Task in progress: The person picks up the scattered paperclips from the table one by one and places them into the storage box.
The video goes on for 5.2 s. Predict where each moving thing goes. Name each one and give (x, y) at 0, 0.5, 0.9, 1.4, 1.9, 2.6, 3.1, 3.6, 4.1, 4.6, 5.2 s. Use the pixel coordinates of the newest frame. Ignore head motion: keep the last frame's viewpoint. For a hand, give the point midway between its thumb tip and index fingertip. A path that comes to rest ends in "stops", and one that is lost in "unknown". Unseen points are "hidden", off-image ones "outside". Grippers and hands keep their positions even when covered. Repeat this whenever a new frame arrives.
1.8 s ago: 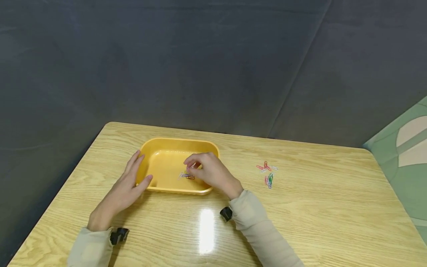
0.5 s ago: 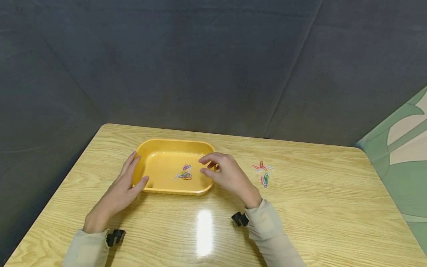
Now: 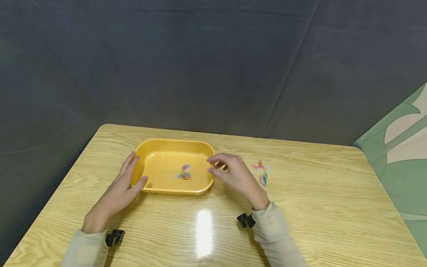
right hand: (212, 167) (222, 168) (230, 170) (240, 172) (249, 173) (261, 176) (266, 179) (266, 183) (267, 183) (268, 185) (271, 183)

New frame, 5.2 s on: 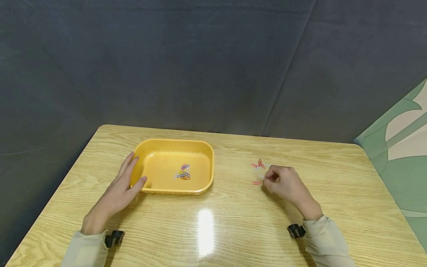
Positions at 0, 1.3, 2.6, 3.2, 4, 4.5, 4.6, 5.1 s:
white paperclip: hidden (256, 176) (233, 172) (222, 169) (211, 167) (203, 167) (201, 167) (192, 166)
right hand: (270, 182) (264, 178) (242, 173) (232, 170) (221, 168) (212, 168) (211, 168) (202, 168)

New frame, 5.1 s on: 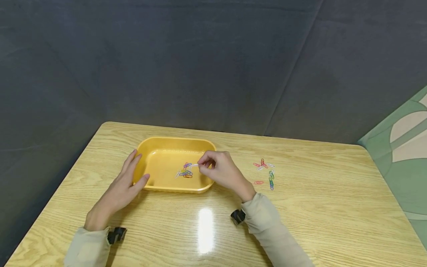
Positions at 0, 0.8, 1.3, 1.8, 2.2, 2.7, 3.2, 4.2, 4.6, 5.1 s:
right hand: (204, 167) (197, 166) (194, 166) (194, 166) (192, 166) (195, 162) (199, 162) (215, 166) (224, 168) (233, 175)

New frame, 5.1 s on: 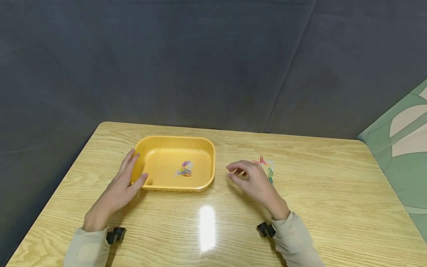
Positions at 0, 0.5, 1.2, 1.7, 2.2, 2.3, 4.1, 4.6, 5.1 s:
pinkish-red paperclip: (258, 180) (258, 180) (258, 180) (258, 180) (258, 180) (258, 180) (255, 188) stops
right hand: (232, 173) (239, 173) (255, 178) (262, 181) (264, 181) (263, 183) (263, 190) stops

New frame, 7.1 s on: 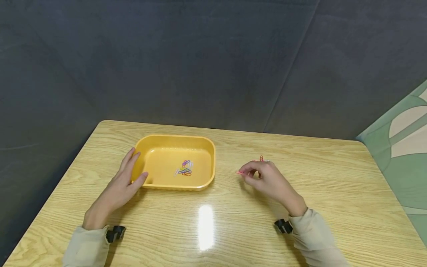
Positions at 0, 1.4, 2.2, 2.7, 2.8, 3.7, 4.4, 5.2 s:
pinkish-red paperclip: (241, 174) (217, 165) (201, 162) (195, 163) (195, 162) (188, 165) (186, 171) (188, 177)
right hand: (247, 175) (222, 166) (207, 164) (202, 164) (201, 164) (194, 166) (192, 171) (193, 170)

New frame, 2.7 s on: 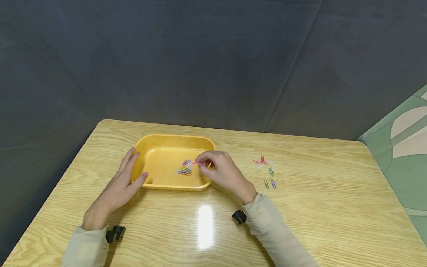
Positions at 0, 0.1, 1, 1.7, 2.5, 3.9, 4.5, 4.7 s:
pinkish-red paperclip: (195, 163) (195, 162) (188, 165) (186, 171) (188, 177) stops
right hand: (202, 164) (202, 164) (195, 166) (192, 171) (193, 170) (196, 164) (210, 166) (217, 169)

